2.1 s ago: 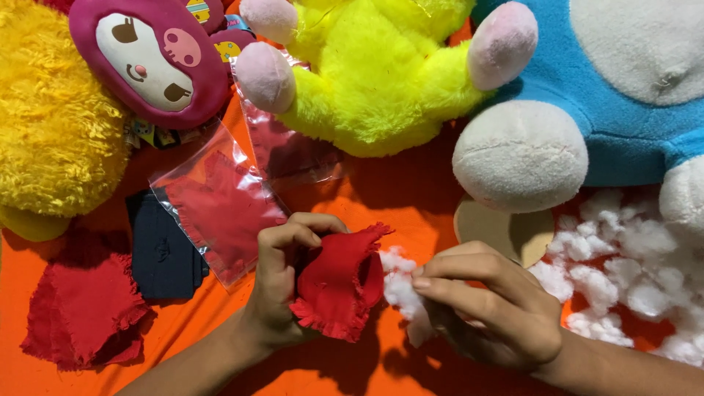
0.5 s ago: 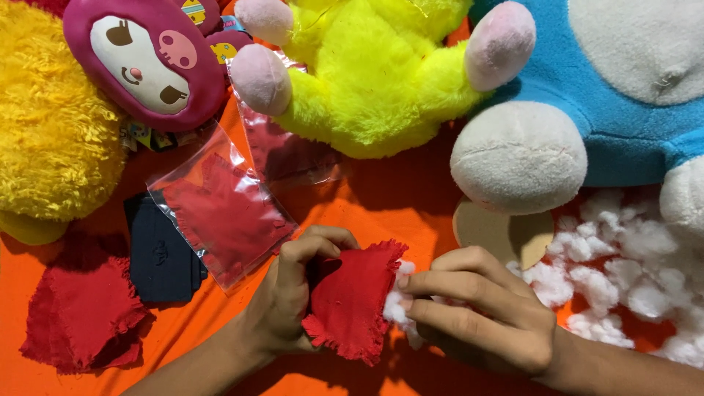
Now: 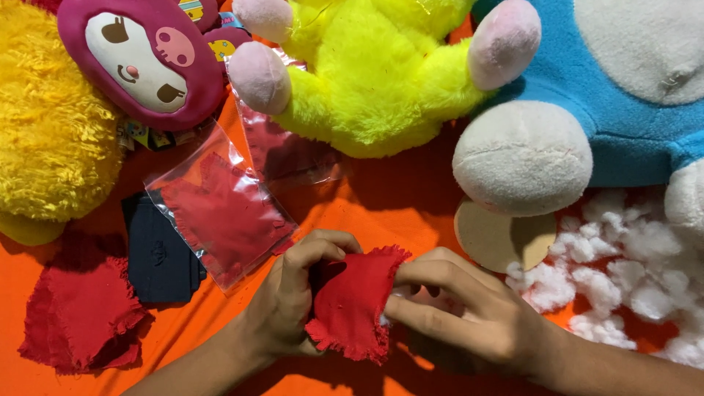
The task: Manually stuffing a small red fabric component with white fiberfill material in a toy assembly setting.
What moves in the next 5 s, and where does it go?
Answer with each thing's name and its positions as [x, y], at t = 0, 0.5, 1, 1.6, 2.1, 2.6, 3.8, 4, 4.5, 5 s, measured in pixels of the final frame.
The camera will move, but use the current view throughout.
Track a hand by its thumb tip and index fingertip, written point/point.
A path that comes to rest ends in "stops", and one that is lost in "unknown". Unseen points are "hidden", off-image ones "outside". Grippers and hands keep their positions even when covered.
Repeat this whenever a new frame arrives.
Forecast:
red fabric pouch: [353, 303] [357, 308] [358, 317] [379, 330] [384, 338] [390, 325] [393, 328] [395, 330] [378, 293] [374, 282]
small wad of white fiberfill: [392, 304] [403, 292] [408, 290] [440, 300] [423, 310] [391, 263] stops
left hand: [366, 319]/[337, 258] [354, 338]/[350, 263] [352, 346]/[350, 272] [347, 337]/[361, 294] [359, 343]/[383, 302] [362, 342]/[380, 290] [370, 349]/[396, 302] [373, 351]/[404, 304] [326, 285]/[341, 265] [323, 269]/[334, 254]
right hand: [403, 317]/[386, 301] [417, 328]/[387, 304] [420, 367]/[401, 343] [414, 305]/[435, 310] [397, 327]/[379, 294] [388, 327]/[394, 314] [387, 353]/[364, 336] [397, 350]/[365, 337] [392, 325]/[403, 304] [397, 311]/[424, 308]

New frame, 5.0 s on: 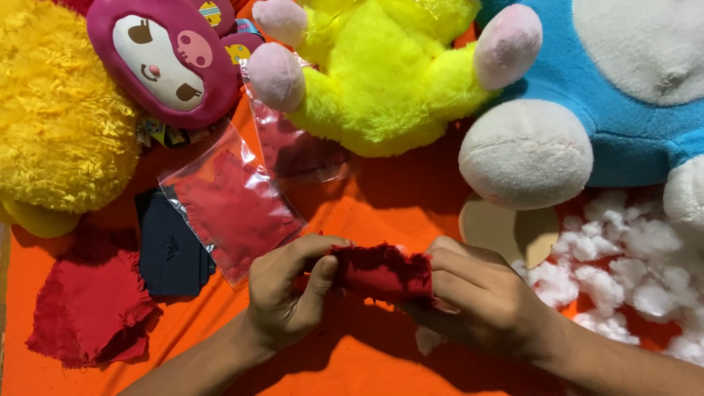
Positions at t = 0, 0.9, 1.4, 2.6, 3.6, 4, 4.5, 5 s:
red fabric pouch: [380, 274] [388, 281] [385, 276] [389, 282] [387, 278] [393, 285] [390, 289] [312, 216]
small wad of white fiberfill: [397, 252] [397, 252] [397, 252] [397, 252] [397, 252] [397, 252] [397, 252] [400, 275]
left hand: [331, 260]/[341, 248] [344, 274]/[354, 257] [337, 267]/[349, 254] [344, 273]/[356, 258] [353, 282]/[357, 254] [373, 297]/[365, 268] [367, 306]/[362, 270] [336, 233]/[299, 220]
right hand: [402, 302]/[428, 300] [406, 287]/[425, 292] [404, 294]/[426, 292] [404, 298]/[407, 292] [407, 295]/[414, 291] [410, 306]/[418, 299] [409, 315]/[399, 303] [389, 309]/[383, 243]

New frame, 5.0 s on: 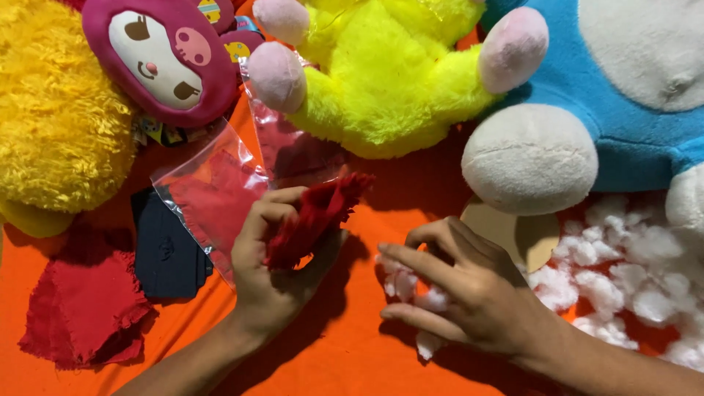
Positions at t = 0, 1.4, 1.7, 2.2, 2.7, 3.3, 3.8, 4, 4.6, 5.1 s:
red fabric pouch: [312, 220] [352, 314] [352, 317] [357, 285] [360, 290] [361, 298] [354, 304] [361, 308] [367, 278] [372, 279]
small wad of white fiberfill: [403, 282] hidden hidden [431, 289] [409, 298] [405, 301] [394, 301] [402, 310] [430, 290] [433, 288]
left hand: [337, 237]/[300, 224] [362, 278]/[371, 258] [366, 275]/[369, 261] [358, 263]/[359, 227] [367, 274]/[364, 235] [364, 279]/[370, 250] [366, 285]/[374, 254] [372, 316]/[381, 265] [366, 286]/[364, 257] [370, 285]/[369, 261]
right hand: [390, 314]/[385, 248] [407, 313]/[399, 282] [407, 311]/[400, 285] [419, 327]/[427, 298] [414, 328]/[406, 293] [411, 323]/[417, 289] [405, 319]/[386, 290] [407, 311]/[399, 291] [443, 293]/[424, 278] [423, 299]/[410, 253]

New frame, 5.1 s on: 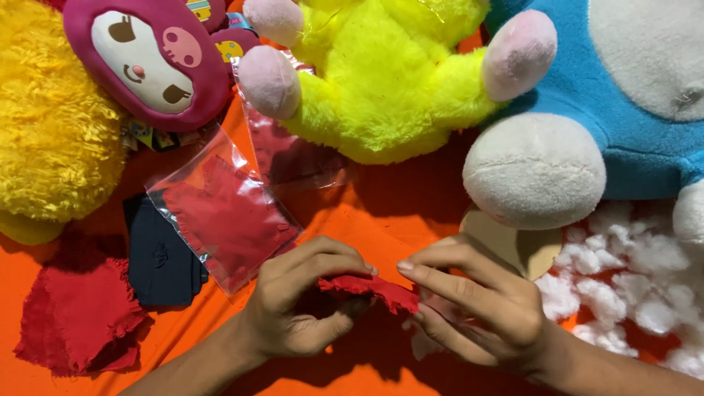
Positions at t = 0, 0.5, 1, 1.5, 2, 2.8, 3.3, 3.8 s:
red fabric pouch: [370, 290] [389, 307] [367, 277] [391, 297] [383, 290] [385, 317] [413, 325] [403, 324]
small wad of white fiberfill: [431, 305] [444, 307] [445, 305] [446, 303] hidden hidden hidden hidden
left hand: [368, 296]/[367, 271] [363, 312]/[374, 284] [355, 277]/[357, 258] [368, 312]/[373, 279] [373, 300]/[357, 257] [382, 341]/[363, 282] [377, 338]/[383, 297] [382, 342]/[380, 289]
right hand: [421, 312]/[408, 265] [425, 294]/[422, 290] [419, 302]/[414, 281] [425, 292]/[410, 265] [407, 317]/[394, 274] [407, 321]/[390, 296] [397, 322]/[413, 306] [426, 362]/[401, 302]

